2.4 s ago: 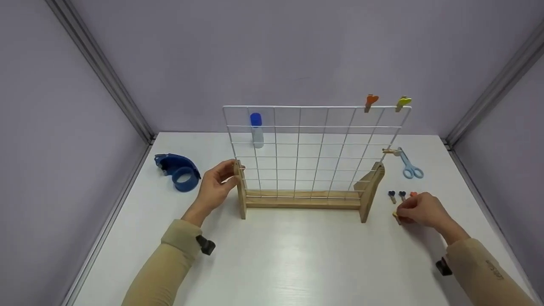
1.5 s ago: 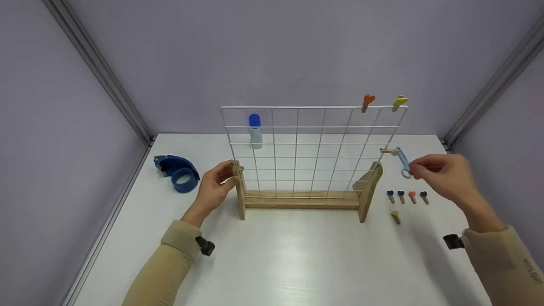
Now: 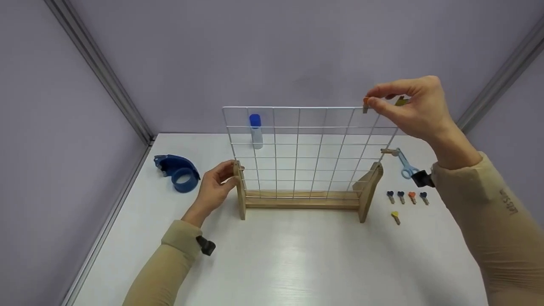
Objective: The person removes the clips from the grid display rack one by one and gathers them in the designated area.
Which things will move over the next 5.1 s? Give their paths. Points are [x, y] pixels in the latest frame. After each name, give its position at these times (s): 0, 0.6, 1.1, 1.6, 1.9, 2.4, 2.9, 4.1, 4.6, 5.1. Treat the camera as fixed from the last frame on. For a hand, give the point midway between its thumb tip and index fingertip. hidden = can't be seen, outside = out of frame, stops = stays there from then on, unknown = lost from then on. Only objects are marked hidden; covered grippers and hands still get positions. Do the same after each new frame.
wooden clip with orange heart: [366, 104] [376, 94] [403, 102] [426, 124] [423, 144] [411, 196] [406, 217] stops
right hand: [367, 99] [379, 92] [409, 98] [432, 119] [429, 139] [410, 188] [406, 211] [411, 203] [414, 175] [428, 132]

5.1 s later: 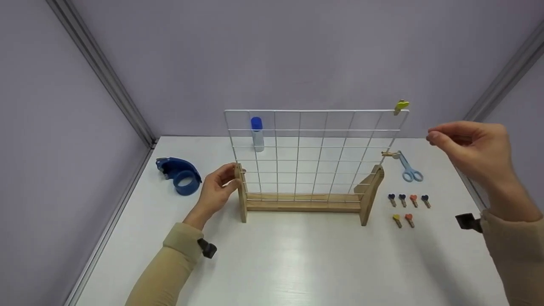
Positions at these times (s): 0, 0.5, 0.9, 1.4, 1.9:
wooden clip with yellow heart: [400, 106] [401, 107] [398, 106] [399, 105] [414, 111]
right hand: [429, 134] [404, 104] [400, 102] [402, 100] [417, 107]

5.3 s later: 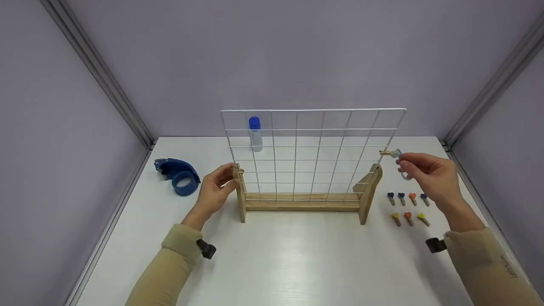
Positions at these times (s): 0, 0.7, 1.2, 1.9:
wooden clip with white heart: [388, 153] [388, 153] [391, 152] [425, 180]
right hand: [399, 161] [393, 152] [394, 153] [425, 173]

